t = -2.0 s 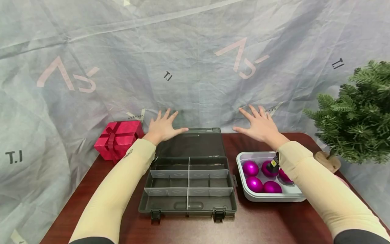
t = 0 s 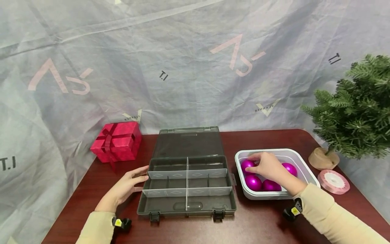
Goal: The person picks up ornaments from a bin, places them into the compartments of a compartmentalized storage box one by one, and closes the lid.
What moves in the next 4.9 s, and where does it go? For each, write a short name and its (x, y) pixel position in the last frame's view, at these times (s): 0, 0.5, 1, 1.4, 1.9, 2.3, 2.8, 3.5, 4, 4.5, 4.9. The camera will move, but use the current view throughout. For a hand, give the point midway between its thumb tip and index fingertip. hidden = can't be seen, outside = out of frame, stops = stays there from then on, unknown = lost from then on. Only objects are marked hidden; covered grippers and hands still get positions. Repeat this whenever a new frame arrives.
magenta ball ornament: (249, 166) (250, 164) (248, 152) (227, 146) (192, 152) (179, 159) (179, 163) (180, 166) (176, 167) stops
right hand: (248, 164) (250, 161) (250, 149) (229, 144) (194, 150) (180, 158) (179, 163) (180, 165) (184, 155) (202, 159) (233, 161)

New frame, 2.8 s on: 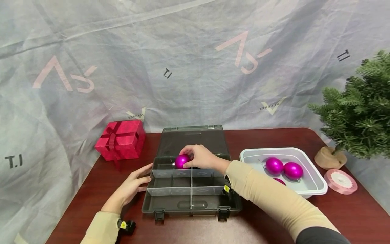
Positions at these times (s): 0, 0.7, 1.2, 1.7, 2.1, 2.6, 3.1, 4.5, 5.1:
magenta ball ornament: (259, 182) (259, 182) (259, 182) (259, 182) (259, 182) (259, 182) (259, 182) (222, 152) (203, 161)
right hand: (184, 161) (184, 164) (189, 153) (207, 158) (238, 161) (256, 174) (258, 183) (223, 150) (203, 160)

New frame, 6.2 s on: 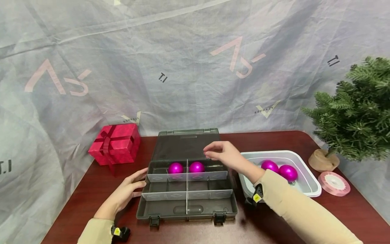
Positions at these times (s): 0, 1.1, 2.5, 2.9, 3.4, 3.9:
magenta ball ornament: (269, 167) (269, 167) (265, 165) (259, 158) (238, 157) (207, 162)
right hand: (207, 153) (268, 156) (266, 163) (260, 156) (241, 156) (209, 161)

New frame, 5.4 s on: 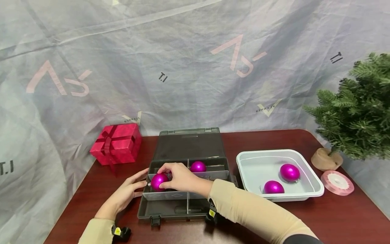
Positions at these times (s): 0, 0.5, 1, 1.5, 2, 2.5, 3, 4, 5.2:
magenta ball ornament: (274, 188) (274, 188) (274, 188) (274, 188) (274, 188) (274, 188) (274, 188) (269, 182) (214, 165)
right hand: (161, 181) (159, 184) (161, 181) (182, 170) (215, 167) (251, 165) (268, 173) (267, 179) (214, 162)

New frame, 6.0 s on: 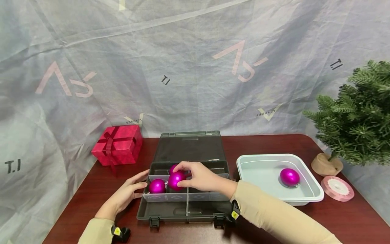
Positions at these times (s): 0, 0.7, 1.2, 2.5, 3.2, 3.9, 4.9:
magenta ball ornament: (289, 178) (289, 178) (289, 178) (289, 178) (288, 177) (279, 174) (229, 158)
right hand: (177, 179) (178, 183) (186, 170) (276, 151) (283, 167) (280, 171) (232, 156)

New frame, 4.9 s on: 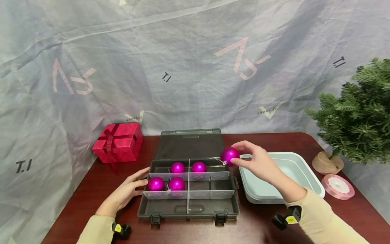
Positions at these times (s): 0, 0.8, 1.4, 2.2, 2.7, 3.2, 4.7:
magenta ball ornament: (230, 157) (204, 178) (202, 182) (201, 184) (198, 183) stops
gray translucent storage box lid: (191, 144) (191, 144) (191, 144) (191, 144) (191, 144) (191, 144) (190, 134)
left hand: (151, 174) (151, 174) (151, 174) (151, 173) (151, 156) (158, 140) (156, 133)
right hand: (233, 155) (206, 176) (205, 180) (204, 181) (214, 166) (231, 130) (231, 131)

